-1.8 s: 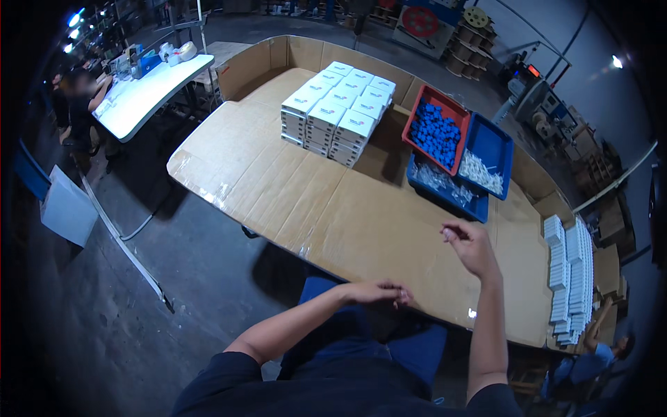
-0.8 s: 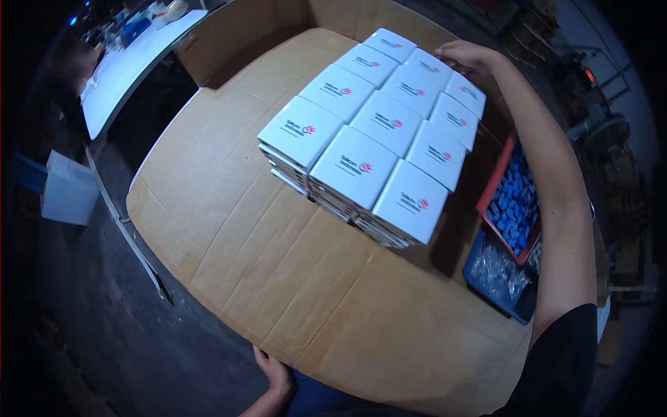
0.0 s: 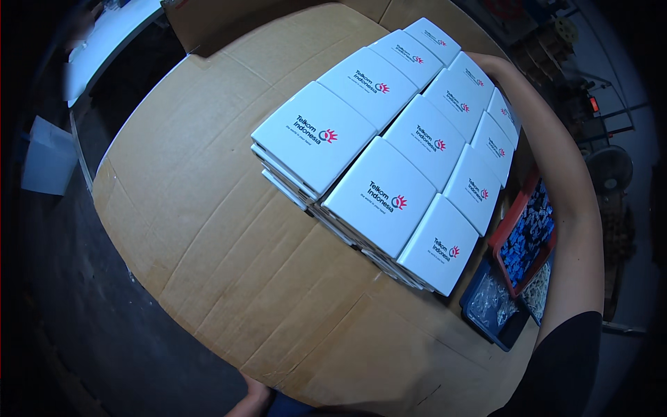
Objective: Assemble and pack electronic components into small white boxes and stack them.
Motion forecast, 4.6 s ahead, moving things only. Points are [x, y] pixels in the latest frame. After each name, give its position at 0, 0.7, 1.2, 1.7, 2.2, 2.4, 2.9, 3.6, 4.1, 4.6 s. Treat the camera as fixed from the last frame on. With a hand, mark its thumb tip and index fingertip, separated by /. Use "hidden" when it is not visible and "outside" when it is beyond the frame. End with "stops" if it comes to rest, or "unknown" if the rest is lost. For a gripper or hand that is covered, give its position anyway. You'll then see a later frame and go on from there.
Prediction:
small white plastic box with logo: hidden hidden [532, 57] hidden outside outside outside outside outside outside
left hand: [244, 355]/[253, 346] [249, 348]/[250, 339] [252, 333]/[251, 323] [253, 337]/[255, 333] [282, 394]/[283, 385] outside outside outside outside/[421, 413] outside/[414, 416]
right hand: [442, 72]/[442, 67] [459, 76]/[456, 63] [547, 69]/[547, 51] unknown

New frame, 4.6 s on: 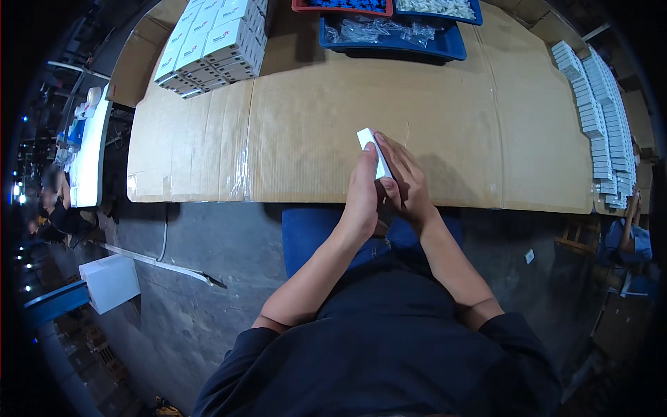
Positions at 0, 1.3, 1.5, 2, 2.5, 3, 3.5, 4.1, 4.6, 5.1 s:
small white plastic box with logo: [375, 155] [371, 158] [372, 158] [376, 162] [377, 154] [377, 157] [375, 162] [374, 171] [361, 176] [365, 177]
left hand: [368, 143]/[386, 157] [363, 147]/[386, 158] [364, 148]/[385, 159] [369, 155]/[377, 145] [387, 160]/[355, 123] [390, 171]/[355, 128] [391, 179]/[354, 129] [391, 200]/[351, 133] [379, 202]/[344, 140] [367, 196]/[353, 146]
right hand: [376, 180]/[378, 138] [386, 176]/[374, 143] [388, 177]/[373, 142] [393, 182]/[382, 140] [393, 181]/[385, 150] [399, 183]/[387, 151] [406, 177]/[386, 152] [380, 174]/[376, 148] [364, 186]/[361, 158] [376, 184]/[362, 173]

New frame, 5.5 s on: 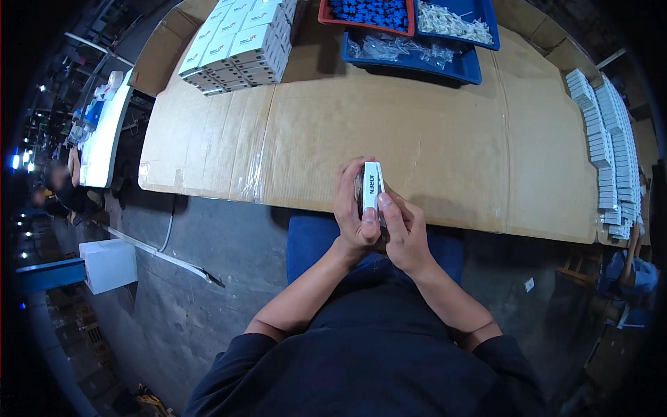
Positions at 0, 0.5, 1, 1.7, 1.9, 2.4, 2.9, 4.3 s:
small white plastic box with logo: [372, 192] [369, 194] [370, 175] [404, 208] [402, 212] [385, 200] [372, 199] [354, 192]
left hand: [375, 210]/[363, 161] [369, 212]/[358, 163] [367, 200]/[354, 143] [379, 186]/[417, 192] [378, 191]/[417, 198] [387, 202]/[369, 164] [370, 199]/[381, 186] [355, 194]/[352, 170]
right hand: [382, 200]/[372, 177] [379, 202]/[368, 178] [390, 204]/[385, 169] [389, 242]/[408, 187] [387, 245]/[407, 190] [418, 219]/[403, 179] [387, 228]/[390, 199] [379, 214]/[370, 189]

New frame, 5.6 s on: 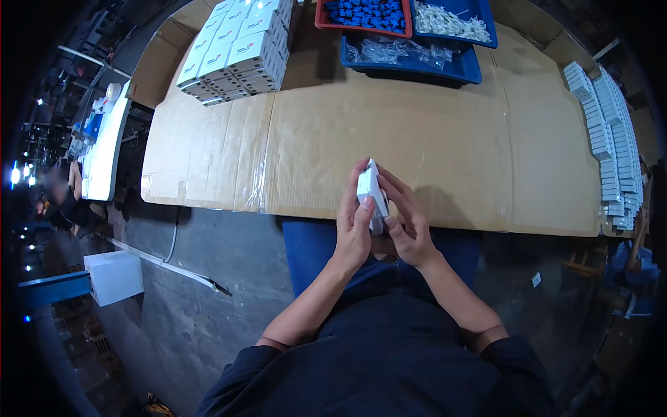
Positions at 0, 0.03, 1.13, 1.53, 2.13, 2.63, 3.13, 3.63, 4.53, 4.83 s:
small white plastic box with logo: [372, 194] [372, 195] [382, 195] [374, 203] [372, 206] [372, 206] [363, 186] [395, 205] [378, 186] [376, 186]
left hand: [370, 197]/[364, 162] [369, 199]/[364, 162] [388, 218]/[364, 165] [387, 223]/[359, 167] [372, 218]/[367, 180] [370, 222]/[366, 180] [350, 202]/[361, 171] [373, 194]/[408, 197] [371, 185]/[376, 172] [371, 185]/[384, 181]
right hand: [388, 216]/[384, 179] [393, 211]/[386, 177] [402, 186]/[382, 185] [377, 203]/[375, 186] [378, 211]/[371, 191] [380, 211]/[371, 191] [380, 214]/[377, 184] [383, 239]/[397, 179] [390, 214]/[390, 178] [391, 209]/[389, 183]

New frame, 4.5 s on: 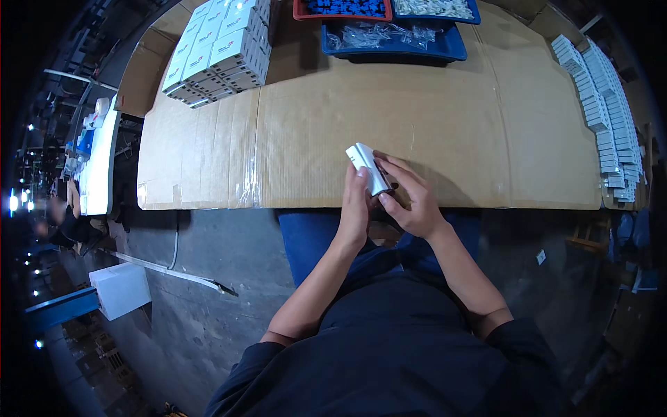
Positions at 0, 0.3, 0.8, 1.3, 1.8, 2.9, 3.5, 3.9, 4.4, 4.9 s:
small white plastic box with logo: [369, 170] [367, 170] [368, 172] [352, 176] [379, 169] [372, 187] [376, 181] [370, 186] stops
left hand: [362, 169]/[367, 156] [362, 170]/[375, 165] [365, 171]/[383, 188] [352, 178]/[361, 169] [386, 191]/[359, 146] [377, 196]/[361, 153] [390, 201]/[357, 150] [387, 208]/[351, 153] [380, 201]/[359, 162] [372, 205]/[356, 162]
right hand: [383, 197]/[381, 161] [384, 192]/[380, 166] [386, 191]/[381, 167] [377, 193]/[368, 169] [386, 176]/[380, 162] [388, 174]/[366, 185] [395, 167]/[376, 174] [376, 185]/[368, 172] [383, 186]/[368, 205] [380, 188]/[366, 175]

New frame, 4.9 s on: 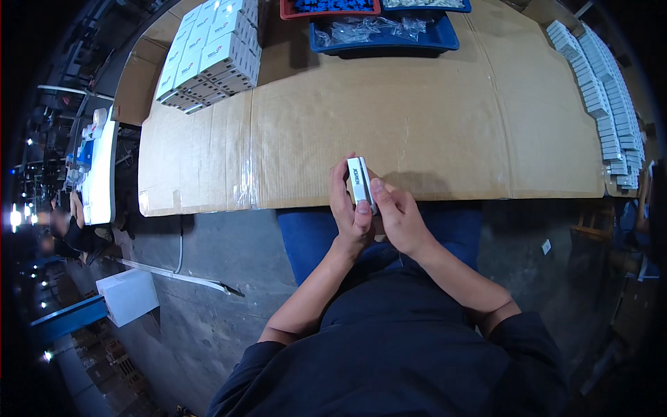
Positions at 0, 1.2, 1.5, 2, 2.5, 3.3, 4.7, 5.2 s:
small white plastic box with logo: [361, 185] [378, 188] [370, 179] [368, 179] [357, 187] [359, 185] [377, 174] [354, 170]
left hand: [367, 202]/[350, 159] [354, 171]/[389, 168] [347, 166]/[380, 165] [394, 204]/[355, 150] [379, 204]/[348, 157] [370, 205]/[345, 156] [357, 173]/[387, 167] [346, 169]/[348, 155]
right hand: [375, 184]/[362, 171] [373, 216]/[370, 167] [402, 158]/[389, 149] [376, 177]/[365, 165] [369, 190]/[357, 174] [371, 187]/[358, 183] [387, 200]/[376, 158] [380, 190]/[373, 158]

